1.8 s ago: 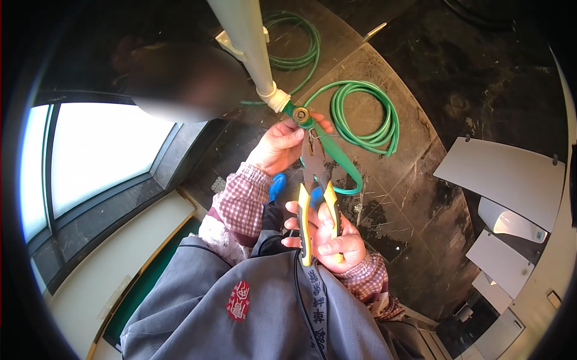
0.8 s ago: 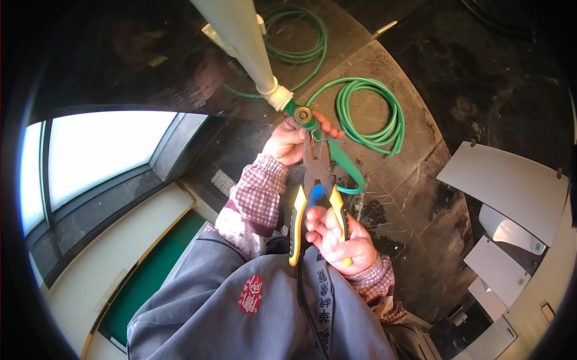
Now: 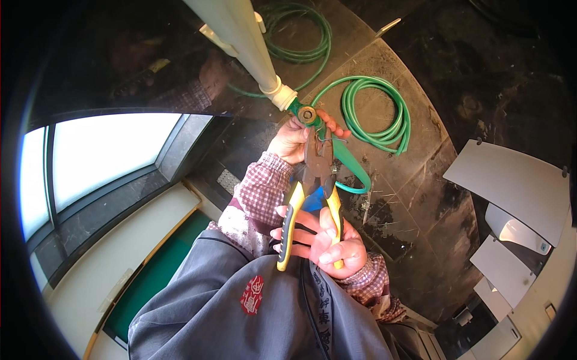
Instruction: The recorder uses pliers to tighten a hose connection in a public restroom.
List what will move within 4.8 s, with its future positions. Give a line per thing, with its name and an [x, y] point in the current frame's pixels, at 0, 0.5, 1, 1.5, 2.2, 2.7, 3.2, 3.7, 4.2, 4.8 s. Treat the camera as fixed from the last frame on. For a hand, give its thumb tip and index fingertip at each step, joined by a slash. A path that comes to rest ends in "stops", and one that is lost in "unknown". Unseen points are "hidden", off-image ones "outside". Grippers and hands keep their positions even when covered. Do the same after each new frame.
right hand: [329, 260]/[329, 231] [318, 256]/[329, 238] [334, 266]/[334, 224] [343, 266]/[344, 242] [354, 251]/[354, 241] [347, 253]/[348, 241] [336, 253]/[345, 241] [325, 250]/[323, 218] [322, 245]/[317, 205] [323, 259]/[327, 232]

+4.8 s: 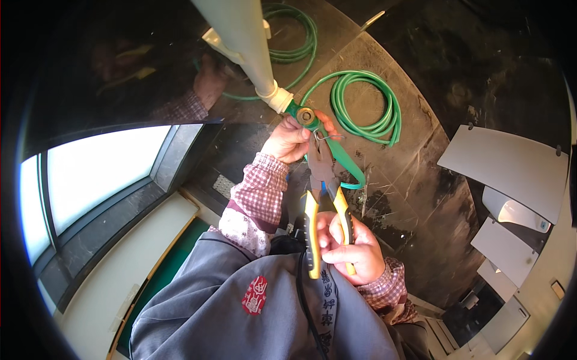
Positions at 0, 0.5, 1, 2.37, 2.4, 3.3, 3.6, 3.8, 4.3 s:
yellow and black handled pliers: [323, 178] [324, 195] [313, 190] [314, 174] [315, 174] [310, 178] [309, 179] [311, 180] [315, 180]
right hand: [332, 257]/[333, 230] [334, 281]/[323, 218] [333, 282]/[335, 258] [326, 270]/[334, 246] [325, 270]/[334, 246] [317, 271]/[322, 246] [315, 270]/[322, 246] [321, 269]/[327, 246] [320, 263]/[327, 240]

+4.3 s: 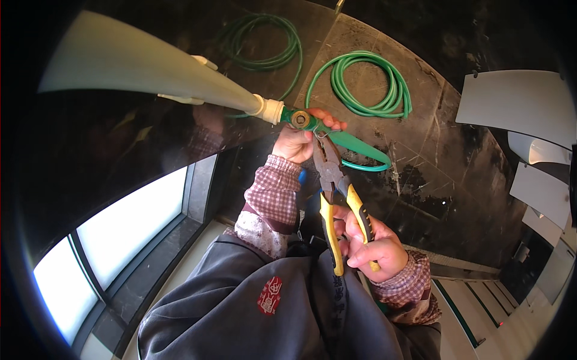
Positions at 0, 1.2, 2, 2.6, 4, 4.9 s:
yellow and black handled pliers: [332, 180] [319, 183] [326, 183] [319, 181] [323, 184] [321, 186]
thin metal wire: [319, 134] [316, 132] [313, 131] [305, 133] [307, 139] [308, 142]
right hand: [356, 261]/[359, 237] [349, 276]/[351, 250] [361, 269]/[362, 246] [332, 263]/[345, 242] [326, 247]/[321, 223] [327, 234]/[324, 210]

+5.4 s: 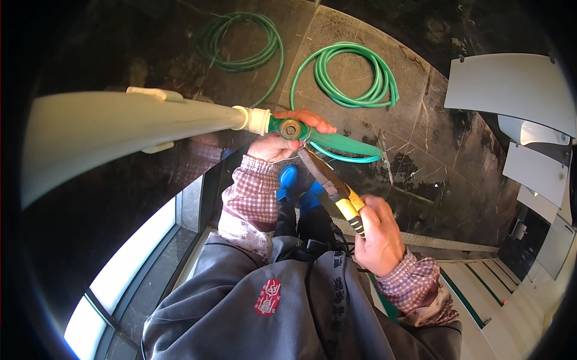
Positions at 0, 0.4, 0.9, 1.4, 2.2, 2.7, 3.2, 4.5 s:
yellow and black handled pliers: [336, 190] [350, 173] [357, 208] [416, 180] [296, 252] [297, 229] [278, 219] [271, 222]
thin metal wire: [302, 148] [307, 147] [309, 150] [309, 150] [309, 150] [309, 150] [272, 157] [274, 160]
left hand: [291, 149]/[320, 126] [292, 151]/[320, 126] [297, 151]/[321, 123] [281, 144]/[295, 121] [251, 169]/[274, 131] [262, 165]/[287, 132] [253, 165]/[278, 131] [252, 166]/[279, 129]
right hand: [361, 229]/[360, 212] [388, 202]/[393, 200] [379, 252]/[380, 242] [390, 236]/[387, 211] [337, 323]/[302, 302] [337, 314]/[303, 289] [310, 313]/[283, 286] [293, 321]/[300, 300]

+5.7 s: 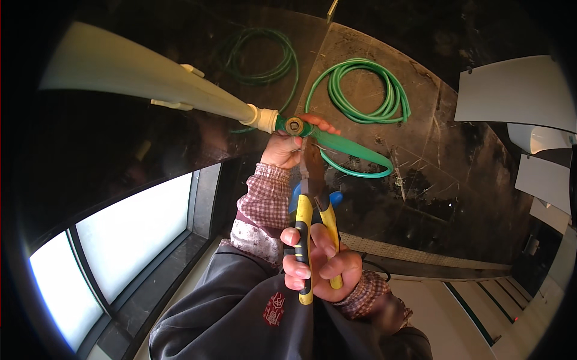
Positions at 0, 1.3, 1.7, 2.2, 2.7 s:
yellow and black handled pliers: [314, 187] [325, 191] [317, 193] [312, 186] [319, 183]
right hand: [331, 279]/[337, 253] [337, 243]/[333, 231] [322, 259]/[323, 247] [319, 268]/[325, 248] [322, 256]/[330, 241]

